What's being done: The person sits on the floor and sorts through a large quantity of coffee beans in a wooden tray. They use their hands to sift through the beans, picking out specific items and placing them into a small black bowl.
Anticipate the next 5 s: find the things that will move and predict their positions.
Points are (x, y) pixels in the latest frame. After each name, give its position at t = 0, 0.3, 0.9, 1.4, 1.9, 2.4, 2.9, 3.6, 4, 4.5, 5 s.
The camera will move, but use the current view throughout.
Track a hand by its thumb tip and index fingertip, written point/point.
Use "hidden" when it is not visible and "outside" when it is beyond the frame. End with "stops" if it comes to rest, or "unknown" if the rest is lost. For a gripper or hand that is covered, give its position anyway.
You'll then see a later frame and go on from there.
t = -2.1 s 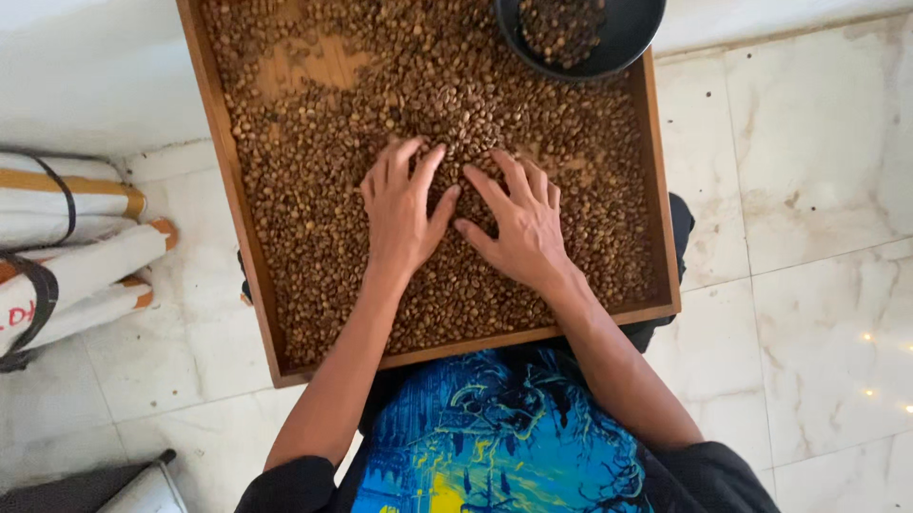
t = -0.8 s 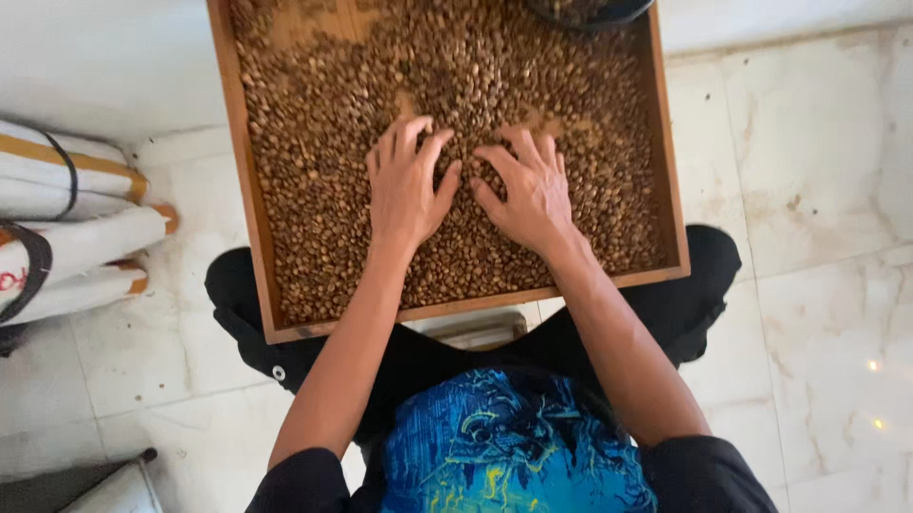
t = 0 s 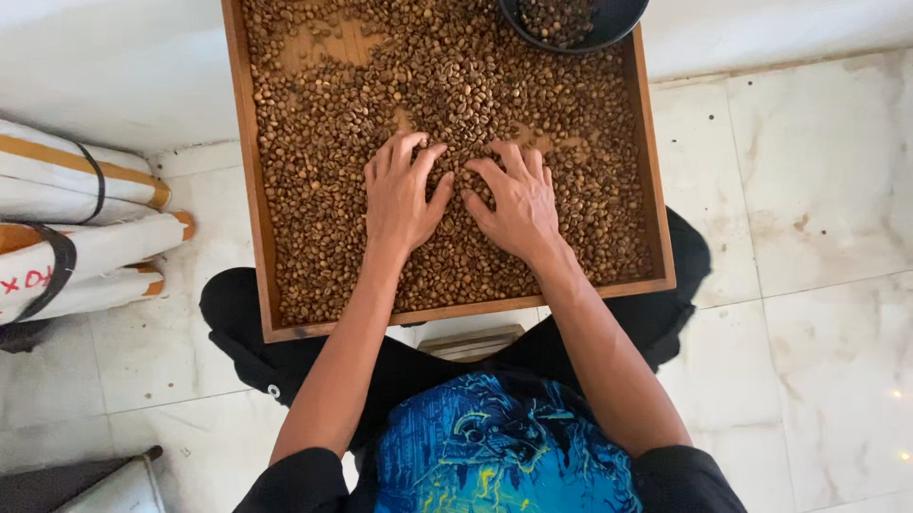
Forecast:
pile of roasted coffee beans: (449, 154) (444, 136) (443, 138) (441, 144) (437, 150) (436, 145) (446, 155) (437, 137) stops
left hand: (450, 174)/(443, 153) (451, 172)/(442, 152) (448, 170)/(442, 150) (446, 171)/(440, 149) (442, 169)/(440, 152) (419, 196)/(407, 144) (445, 276)/(421, 183) (449, 161)/(441, 95) (454, 174)/(449, 145) (465, 213)/(463, 167) (451, 201)/(449, 169)
right hand: (468, 195)/(473, 172) (468, 192)/(472, 169) (473, 190)/(468, 161) (472, 189)/(467, 160) (475, 181)/(466, 157) (491, 221)/(520, 159) (514, 257)/(538, 175) (516, 150)/(507, 99) (484, 180)/(482, 151) (480, 240)/(480, 170) (516, 211)/(506, 178)

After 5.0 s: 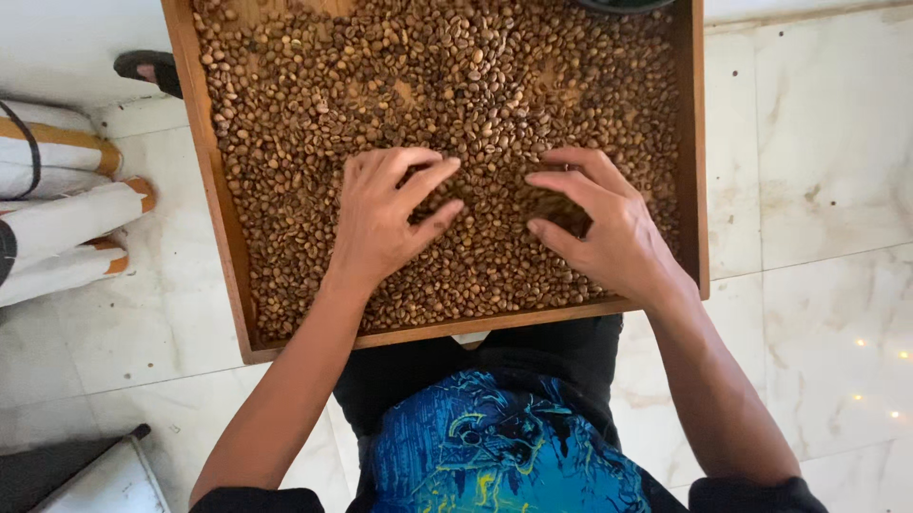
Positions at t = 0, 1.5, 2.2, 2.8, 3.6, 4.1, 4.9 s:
pile of roasted coffee beans: (449, 135) (427, 133) (439, 125) (439, 125) (439, 127) (438, 137) (441, 137)
left hand: (462, 206)/(459, 166) (506, 209)/(521, 185) (510, 189)/(505, 195) (367, 175)/(378, 169) (375, 187)/(387, 175) (471, 219)/(454, 147) (410, 203)/(365, 129)
right hand: (541, 220)/(531, 180) (557, 230)/(570, 187) (607, 215)/(602, 200) (499, 192)/(492, 172) (423, 265)/(420, 211) (477, 224)/(473, 157) (535, 195)/(542, 123)

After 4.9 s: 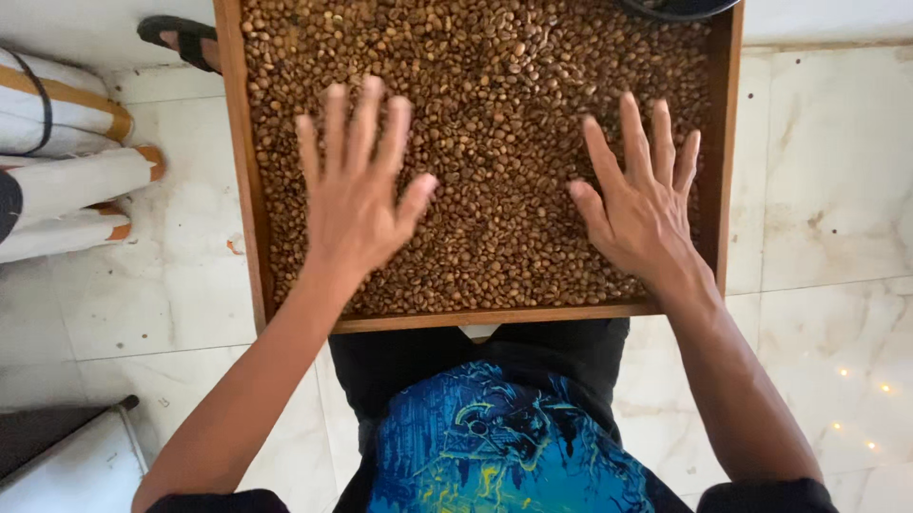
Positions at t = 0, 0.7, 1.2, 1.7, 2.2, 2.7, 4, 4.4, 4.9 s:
pile of roasted coffee beans: (482, 117) (475, 119) (474, 119) (468, 121) (457, 123) (453, 124) (487, 128) (496, 128) (495, 127)
dark coffee bean: hidden hidden hidden hidden hidden (453, 219) (637, 215) (616, 222) (561, 235)
left hand: (443, 181)/(406, 102) (474, 215)/(452, 143) (466, 215)/(437, 142) (380, 208)/(347, 141) (334, 200)/(336, 170) (345, 217)/(348, 211) (528, 256)/(515, 245) (534, 254)/(514, 247) (529, 244)/(511, 242)
right hand: (570, 184)/(580, 114) (496, 223)/(491, 164) (488, 174)/(490, 155) (455, 168)/(470, 146) (478, 185)/(479, 187) (458, 218)/(453, 214) (635, 227)/(642, 209) (613, 231)/(618, 215) (566, 244)/(561, 229)

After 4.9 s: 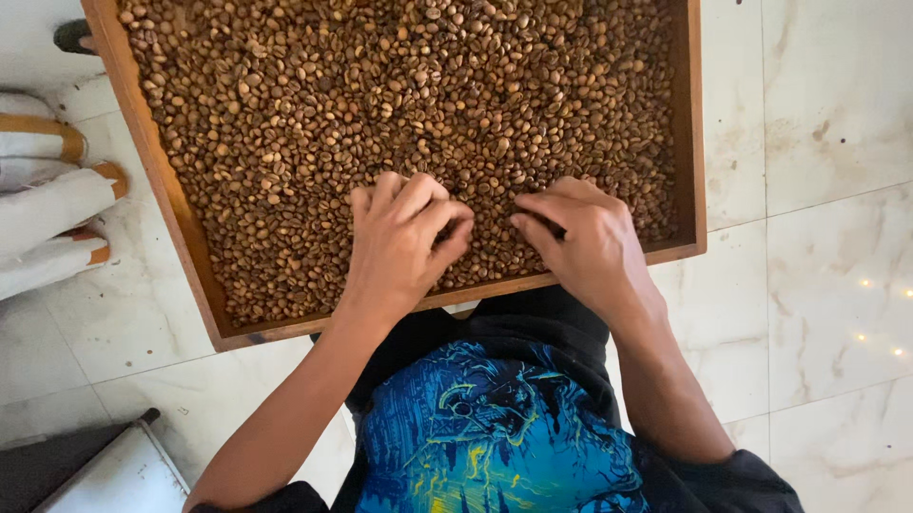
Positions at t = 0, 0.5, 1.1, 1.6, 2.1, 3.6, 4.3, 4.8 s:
pile of roasted coffee beans: (414, 100) (383, 67) (383, 67) (384, 69) (402, 87) stops
dark coffee bean: (515, 208) (533, 103) hidden hidden hidden hidden hidden hidden
left hand: (478, 225)/(461, 224) (526, 115)/(524, 114) (469, 45)/(479, 17) (445, 177)/(426, 107) (470, 207)/(436, 123) (412, 206)/(387, 138) (433, 196)/(432, 160) (480, 192)/(478, 180)
right hand: (521, 217)/(514, 201) (544, 114)/(543, 107) (620, 38)/(616, 8) (445, 231)/(457, 160) (492, 199)/(509, 127) (518, 176)/(525, 127) (558, 158)/(555, 154) (539, 168)/(529, 157)

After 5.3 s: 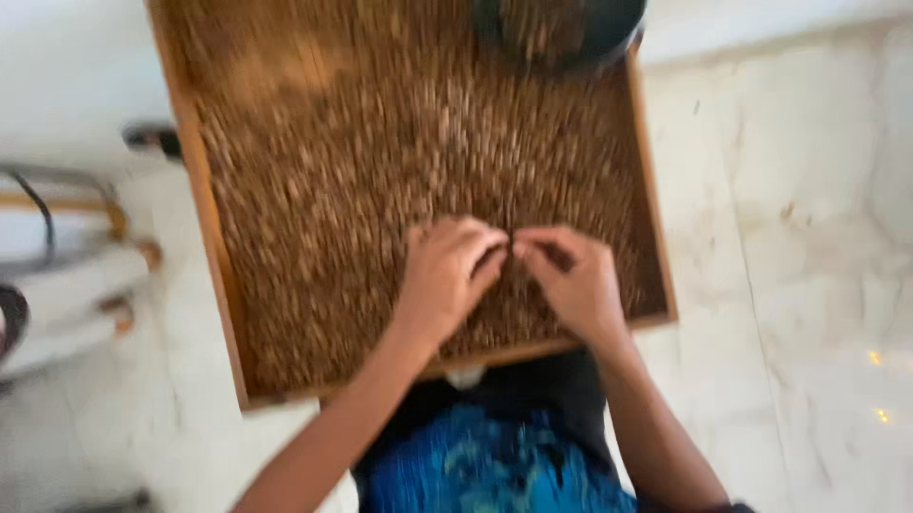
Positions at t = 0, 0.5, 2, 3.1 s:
pile of roasted coffee beans: (414, 171) (414, 171) (419, 208) (416, 203)
left hand: (503, 255)/(504, 241) (543, 80)/(547, 45) (425, 289)/(433, 280) (430, 279)/(438, 270)
right hand: (521, 245)/(520, 235) (585, 65)/(587, 48) (486, 294)/(490, 276) (558, 249)/(554, 259)

